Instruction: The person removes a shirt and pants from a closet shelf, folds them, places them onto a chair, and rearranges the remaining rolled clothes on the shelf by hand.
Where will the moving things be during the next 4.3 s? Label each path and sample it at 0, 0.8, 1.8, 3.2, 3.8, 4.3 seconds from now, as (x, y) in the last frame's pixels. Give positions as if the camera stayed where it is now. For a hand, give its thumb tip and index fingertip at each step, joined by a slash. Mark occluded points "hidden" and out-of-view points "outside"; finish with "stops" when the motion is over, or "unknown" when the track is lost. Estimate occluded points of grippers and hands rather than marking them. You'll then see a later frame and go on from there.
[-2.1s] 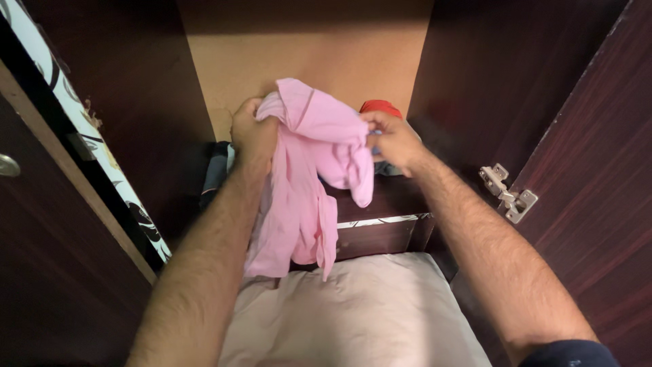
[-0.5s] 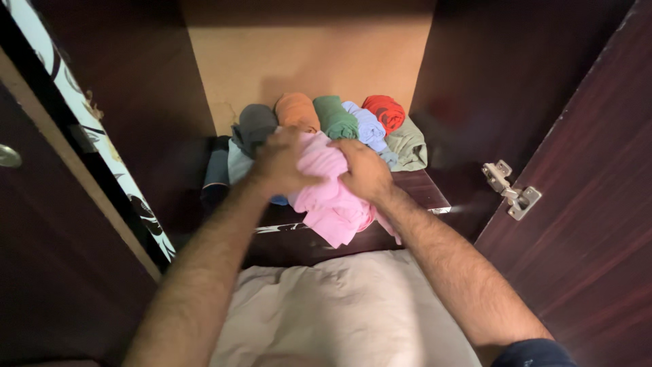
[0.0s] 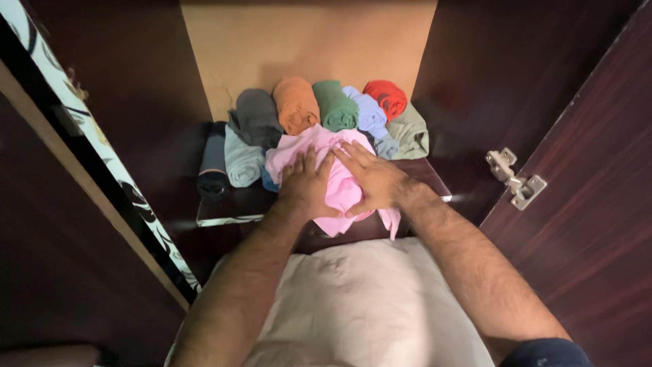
pink shirt: (334, 178) (326, 164) outside outside outside outside
left hand: (336, 216)/(329, 151) (318, 181)/(323, 127) outside outside outside outside
right hand: (351, 216)/(337, 148) (344, 173)/(334, 125) outside outside outside outside

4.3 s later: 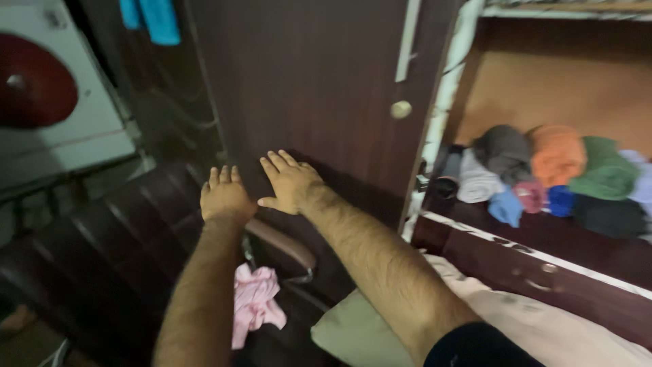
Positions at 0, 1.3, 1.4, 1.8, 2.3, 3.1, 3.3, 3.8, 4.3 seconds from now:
grey pants: (503, 153) hidden hidden hidden (516, 144) (506, 151) (508, 145) (521, 149) (534, 217)
left hand: (257, 200)/(231, 165) (629, 162)/(642, 109) (618, 168)/(627, 115) (543, 156)/(545, 121) (531, 143)/(513, 115) (520, 128)/(502, 124) (521, 127)/(501, 122) (542, 118)/(515, 110) (563, 189)/(520, 176)
right hand: (262, 204)/(266, 157) outside outside (600, 178)/(631, 152) (566, 136)/(591, 126) (526, 136)/(533, 126) (523, 135)/(532, 119) (546, 128)/(550, 118) (562, 200)/(567, 176)

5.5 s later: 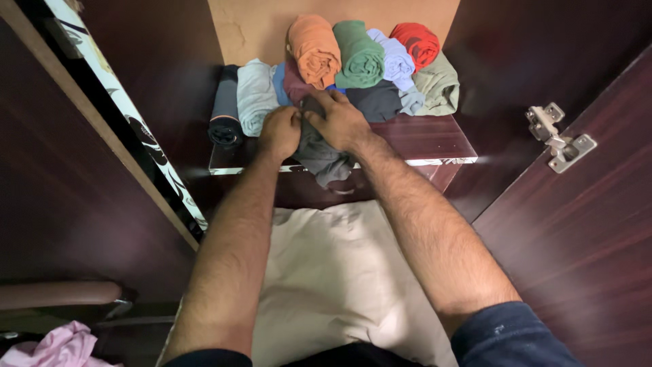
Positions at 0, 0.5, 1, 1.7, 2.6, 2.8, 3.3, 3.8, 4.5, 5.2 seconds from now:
grey pants: (318, 148) (321, 147) (333, 138) (332, 139) (339, 144) (343, 145) (332, 140) (315, 141) (317, 145) (318, 146)
left hand: (297, 114)/(298, 113) (289, 136)/(297, 113) (295, 139)/(305, 126) (307, 135)/(307, 125) (327, 174)/(323, 131) (322, 156)/(330, 136) (319, 133)/(319, 133) (306, 136)/(307, 114) stops
right hand: (310, 117)/(315, 90) (299, 123)/(304, 104) (343, 111)/(342, 95) (333, 116)/(351, 85) (347, 137)/(363, 92) (349, 138)/(365, 95) (340, 129)/(353, 98) (320, 131)/(347, 96) (334, 133)/(349, 99) (334, 127)/(357, 86)

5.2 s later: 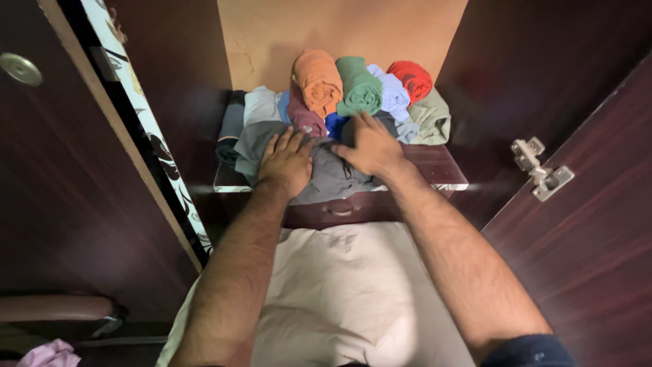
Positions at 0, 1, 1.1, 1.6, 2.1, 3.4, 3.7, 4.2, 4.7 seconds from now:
grey pants: (319, 166) (314, 161) (316, 160) (308, 160) (289, 161) (305, 163) (304, 162) stops
left hand: (308, 160)/(309, 138) (340, 182)/(330, 144) (337, 195)/(335, 157) (305, 175)/(301, 159) (318, 159)/(319, 139) (318, 162)/(318, 144) (317, 162)/(317, 144) (319, 162)/(319, 143) (320, 182)/(326, 150)
right hand: (336, 149)/(358, 113) (352, 157)/(375, 122) (356, 149)/(375, 121) (331, 149)/(346, 120) (337, 149)/(352, 123) (364, 146)/(375, 122) (346, 132)/(367, 109) (359, 157)/(373, 121) (371, 158)/(384, 124)

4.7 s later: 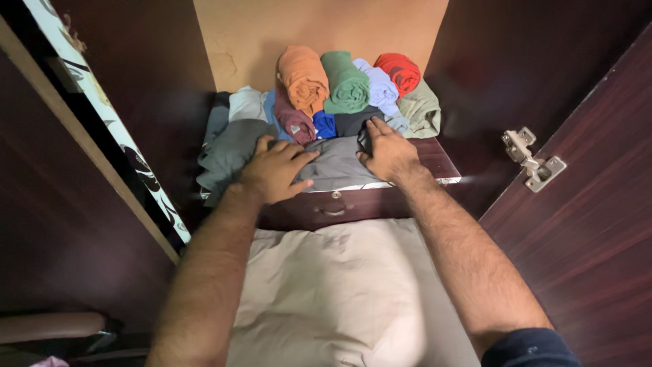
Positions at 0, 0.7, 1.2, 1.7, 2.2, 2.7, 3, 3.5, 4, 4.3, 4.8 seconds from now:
grey pants: (290, 161) (258, 158) (260, 163) (260, 165) (267, 164) (273, 164) (273, 165) (279, 162) (278, 164) (282, 161) (298, 166)
left hand: (309, 186)/(313, 153) (327, 149)/(320, 135) (328, 164)/(323, 146) (326, 167)/(323, 146) (329, 164)/(326, 147) (328, 165)/(325, 148) (329, 166)/(326, 148) (329, 166)/(327, 148) (331, 165)/(328, 148) (333, 163)/(330, 146) (403, 173)/(402, 159)
right hand: (360, 158)/(372, 122) (337, 157)/(347, 124) (343, 155)/(362, 122) (319, 161)/(339, 133) (353, 157)/(363, 132) (393, 153)/(394, 130) (373, 144)/(378, 118) (340, 171)/(350, 143) (380, 170)/(387, 140) (408, 153)/(414, 136) (430, 157)/(430, 155)

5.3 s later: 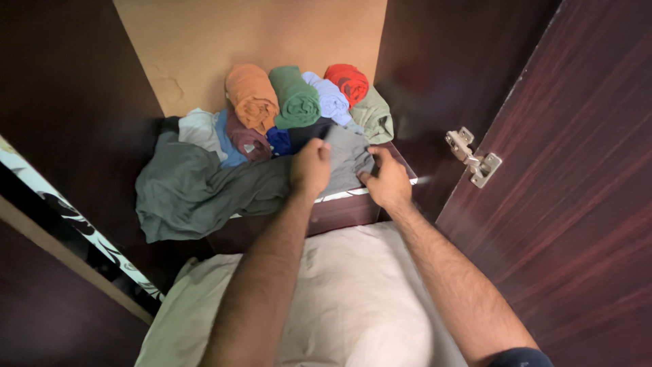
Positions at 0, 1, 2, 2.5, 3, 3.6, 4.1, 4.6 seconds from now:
grey pants: (260, 183) (281, 187) (291, 188) (288, 200) (290, 197) (286, 154) (264, 136) (265, 78)
left hand: (328, 144)/(324, 148) (279, 139)/(271, 142) (253, 119)/(244, 129) (269, 167)/(238, 142) (255, 176)/(247, 142) (236, 106)/(209, 56) (172, 5)/outside outside
right hand: (358, 173)/(373, 150) (352, 140)/(355, 129) (346, 96)/(353, 88) (334, 147)/(334, 135) (329, 138)/(329, 123) (346, 70)/(347, 63) outside outside

